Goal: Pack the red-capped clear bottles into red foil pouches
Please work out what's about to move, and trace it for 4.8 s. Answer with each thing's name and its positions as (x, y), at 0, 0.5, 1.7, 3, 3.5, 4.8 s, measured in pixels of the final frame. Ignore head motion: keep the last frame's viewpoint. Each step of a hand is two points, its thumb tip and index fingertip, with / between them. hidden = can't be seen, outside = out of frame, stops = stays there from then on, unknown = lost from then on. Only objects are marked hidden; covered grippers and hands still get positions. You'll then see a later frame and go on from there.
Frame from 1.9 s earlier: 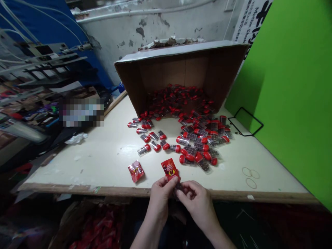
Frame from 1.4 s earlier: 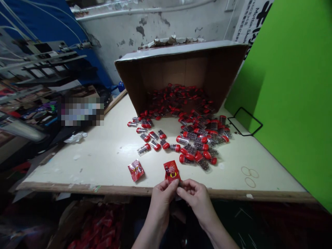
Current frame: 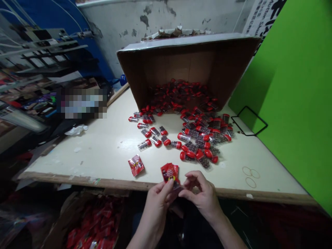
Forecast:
red foil pouch: hidden (171, 174) (172, 173) (172, 168) (176, 168) (149, 186)
red-capped clear bottle: (187, 156) (186, 156) (182, 172) (182, 187) (184, 189) (153, 193)
left hand: (173, 180)/(178, 183) (113, 216)/(112, 214) (169, 169)/(170, 175) (175, 168)/(177, 168) (180, 176)/(187, 183) (154, 194)/(158, 191)
right hand: (182, 188)/(187, 177) (187, 159)/(186, 154) (178, 170)/(178, 177) (183, 184)/(179, 190) (184, 181)/(180, 190) (190, 180)/(192, 171)

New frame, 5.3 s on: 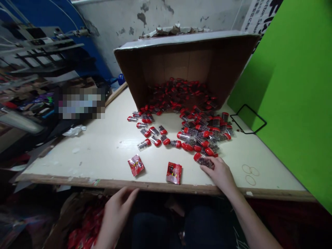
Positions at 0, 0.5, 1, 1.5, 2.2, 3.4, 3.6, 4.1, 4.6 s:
red foil pouch: (174, 173) (173, 172) (164, 170) (162, 170) (167, 170) (171, 168) (170, 168) (171, 170) (174, 174)
red-capped clear bottle: (204, 161) (188, 167) (189, 179) (180, 181) (182, 183) (181, 181) (181, 181) (178, 183) (179, 185)
left hand: (141, 191)/(140, 193) (170, 167)/(168, 173) (164, 164)/(163, 167) (162, 163)/(161, 164) (177, 171)/(179, 171) (179, 173)/(182, 172) (180, 176)/(184, 178) (174, 170)/(179, 177) (177, 175)/(183, 177)
right hand: (202, 164)/(204, 160) (187, 170)/(187, 169) (188, 183)/(187, 182) (179, 187)/(179, 186) (180, 187)/(178, 188) (178, 185)/(179, 193) (177, 185)/(177, 192) (176, 191)/(176, 184) (181, 190)/(186, 175)

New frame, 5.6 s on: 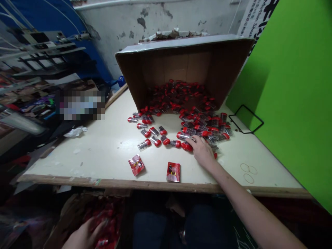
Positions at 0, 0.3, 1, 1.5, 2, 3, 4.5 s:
red foil pouch: (174, 172) (174, 173) (166, 169) (168, 163) (172, 165) (178, 167) (177, 168)
red-capped clear bottle: (197, 146) (193, 148) (182, 163) (189, 177) (184, 180) (186, 186) (186, 187)
right hand: (196, 146)/(187, 141) (194, 147)/(188, 142) (179, 164)/(180, 163) (186, 180)/(183, 171) (181, 183)/(179, 176) (182, 185)/(178, 182) (182, 187)/(179, 188)

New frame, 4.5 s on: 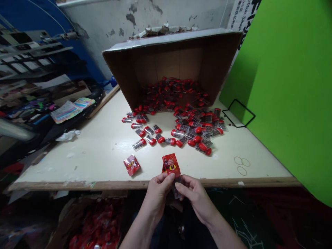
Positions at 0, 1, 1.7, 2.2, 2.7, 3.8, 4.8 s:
red foil pouch: (171, 166) (166, 164) (164, 167) (167, 169) (169, 171) hidden hidden
red-capped clear bottle: (182, 142) (182, 142) (182, 142) (182, 142) (182, 142) (181, 142) (174, 160)
left hand: (175, 174)/(178, 177) (169, 172)/(173, 175) (171, 173)/(177, 174) (168, 172)/(171, 177) (170, 175)/(174, 181) (98, 219)/(97, 219) (161, 166)/(163, 170)
right hand: (176, 184)/(173, 185) (176, 179)/(175, 191) (172, 183)/(171, 191) (173, 183)/(172, 188) (172, 185)/(175, 190) (187, 142)/(179, 140) (172, 163)/(172, 163)

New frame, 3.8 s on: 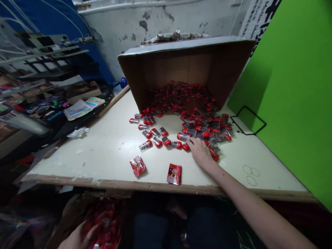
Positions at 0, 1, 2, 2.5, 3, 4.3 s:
red foil pouch: (174, 174) (169, 171) (167, 172) (162, 171) (169, 172) (169, 166)
red-capped clear bottle: (188, 146) (182, 163) (182, 161) (182, 164) (179, 164) (182, 183)
left hand: (103, 216)/(102, 217) (167, 168)/(169, 173) (165, 169)/(166, 172) (164, 167)/(163, 171) (173, 172)/(168, 173) (172, 165)/(174, 165)
right hand: (194, 146)/(186, 144) (179, 166)/(178, 166) (179, 163)/(178, 161) (178, 165)/(176, 161) (177, 167)/(173, 159) (180, 188)/(177, 183)

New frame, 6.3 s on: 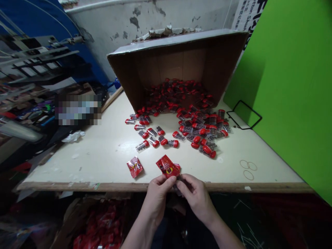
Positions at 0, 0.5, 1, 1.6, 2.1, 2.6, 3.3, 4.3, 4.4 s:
red foil pouch: (167, 167) (164, 169) (167, 171) (167, 176) hidden hidden hidden hidden hidden
red foil pouch: hidden hidden hidden hidden (168, 173) (168, 172) (163, 165) (168, 166) (170, 166)
red-capped clear bottle: (173, 143) (173, 143) (173, 143) (173, 143) (173, 143) (185, 153) (182, 152) (184, 175) (185, 175)
right hand: (178, 182)/(176, 185) (173, 183)/(175, 185) (175, 194)/(179, 173) (175, 191)/(178, 173) (173, 144)/(173, 140) (189, 153)/(182, 148) (185, 157)/(181, 146) (187, 180)/(186, 169) (187, 180)/(186, 169)

